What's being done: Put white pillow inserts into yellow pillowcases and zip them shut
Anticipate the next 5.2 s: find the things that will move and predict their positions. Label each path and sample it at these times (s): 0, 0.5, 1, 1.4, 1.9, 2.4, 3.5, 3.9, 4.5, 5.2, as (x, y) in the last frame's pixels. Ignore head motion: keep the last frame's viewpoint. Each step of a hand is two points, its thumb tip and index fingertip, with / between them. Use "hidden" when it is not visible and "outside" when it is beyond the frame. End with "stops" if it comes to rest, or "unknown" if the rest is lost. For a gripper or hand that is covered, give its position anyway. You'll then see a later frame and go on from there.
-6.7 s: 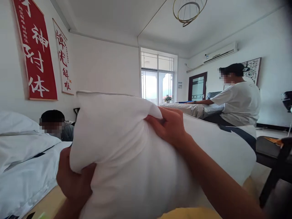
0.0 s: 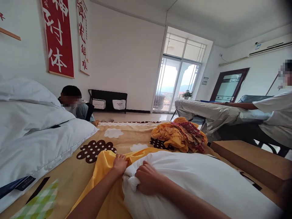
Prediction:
yellow pillowcase: (109, 192) (115, 192) (111, 199) (113, 196) (115, 196) (108, 190) (157, 205) (165, 211) (128, 181) outside
white pillow with navy stripe: (198, 186) (201, 186) (204, 190) (206, 192) (207, 192) hidden (210, 165) (221, 178) (220, 197) (222, 176)
left hand: (126, 164)/(128, 164) (131, 155)/(139, 151) (121, 162)/(123, 162) (128, 155)/(128, 157) (130, 159)/(131, 160) (125, 164)/(129, 158) (134, 176)/(128, 180) (142, 178)/(139, 182) (144, 215)/(139, 218) outside
right hand: (137, 188)/(139, 185) (153, 177)/(151, 178) unknown

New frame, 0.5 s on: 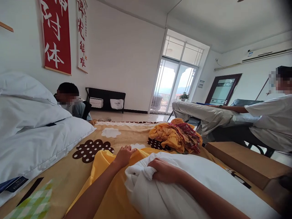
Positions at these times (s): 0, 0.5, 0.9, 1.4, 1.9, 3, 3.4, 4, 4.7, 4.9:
yellow pillowcase: (114, 192) (109, 198) (111, 194) (112, 194) (104, 189) (150, 207) (152, 213) (119, 179) outside (126, 206)
white pillow with navy stripe: (198, 186) (201, 189) (202, 192) (204, 191) hidden (207, 165) (217, 178) (217, 196) (219, 176) (224, 169)
left hand: (129, 155)/(137, 151) (120, 161)/(122, 161) (127, 155)/(127, 156) (129, 158)/(130, 159) (123, 163)/(127, 158) (133, 176)/(127, 179) (141, 178)/(138, 182) (142, 214)/(138, 217) outside outside

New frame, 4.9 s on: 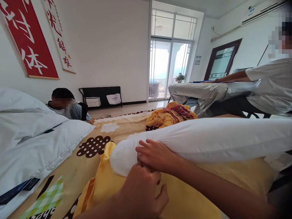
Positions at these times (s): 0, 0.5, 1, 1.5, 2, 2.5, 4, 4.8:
yellow pillowcase: (114, 186) (104, 179) (99, 180) (97, 182) (90, 177) (93, 171) (96, 149) (95, 157)
white pillow with navy stripe: (201, 141) (198, 176) (187, 177) (191, 175) (199, 167) (213, 173) (209, 169) (192, 161)
left hand: (162, 188)/(155, 189) (144, 185)/(136, 192) (126, 191)/(129, 190) (113, 137)/(118, 136) (98, 131)/(102, 127) (100, 119)/(102, 118) (117, 119)/(122, 119) (115, 131)/(117, 132)
right hand: (142, 156)/(145, 159) (170, 215)/(159, 203) (146, 145)/(151, 142) (154, 143)/(162, 141) (141, 143)/(141, 131) (144, 153)/(132, 145) (133, 154)/(127, 151) (149, 143)/(146, 125)

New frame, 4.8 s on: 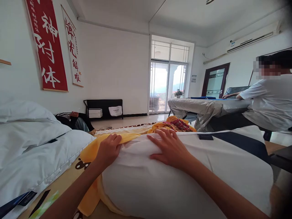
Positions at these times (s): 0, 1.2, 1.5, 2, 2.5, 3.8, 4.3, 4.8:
yellow pillowcase: (98, 167) (108, 63) (99, 75) (97, 109) (100, 143) (83, 156) (94, 148) (90, 151)
white pillow with navy stripe: (189, 173) (184, 150) (183, 152) (187, 159) (180, 170) (183, 179) (189, 189) (182, 177)
left hand: (118, 142)/(120, 143) (100, 121)/(92, 116) (94, 122)/(93, 119) (103, 134)/(102, 133) (104, 170)/(109, 162) (116, 147)/(117, 145) (136, 139)/(137, 137) (129, 148)/(131, 147)
right hand: (150, 155)/(146, 137) (175, 99)/(172, 90) (167, 94)/(163, 91) (154, 114)/(146, 107) (143, 143)/(134, 137) (141, 151)/(144, 146) (140, 181)/(123, 166) (139, 142)/(138, 140)

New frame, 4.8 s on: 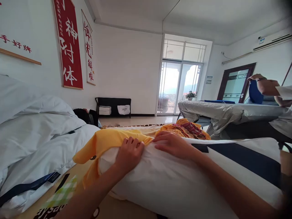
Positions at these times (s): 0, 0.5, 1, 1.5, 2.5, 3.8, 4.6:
yellow pillowcase: (107, 143) (110, 146) (108, 141) (112, 141) (105, 148) (111, 144) (118, 144)
white pillow with navy stripe: (194, 176) (179, 177) (178, 173) (178, 173) (184, 170) (177, 178) (185, 179)
left hand: (142, 145)/(143, 144) (93, 147)/(92, 140) (73, 126)/(73, 123) (73, 118)/(76, 117) (127, 153)/(132, 155) (88, 114)/(86, 115) (102, 125)/(105, 131)
right hand: (152, 140)/(150, 138) (126, 136)/(133, 144) (139, 116)/(141, 120) (158, 125)/(162, 127) (141, 149)/(131, 135) (150, 127)/(153, 134) (155, 147)/(157, 136)

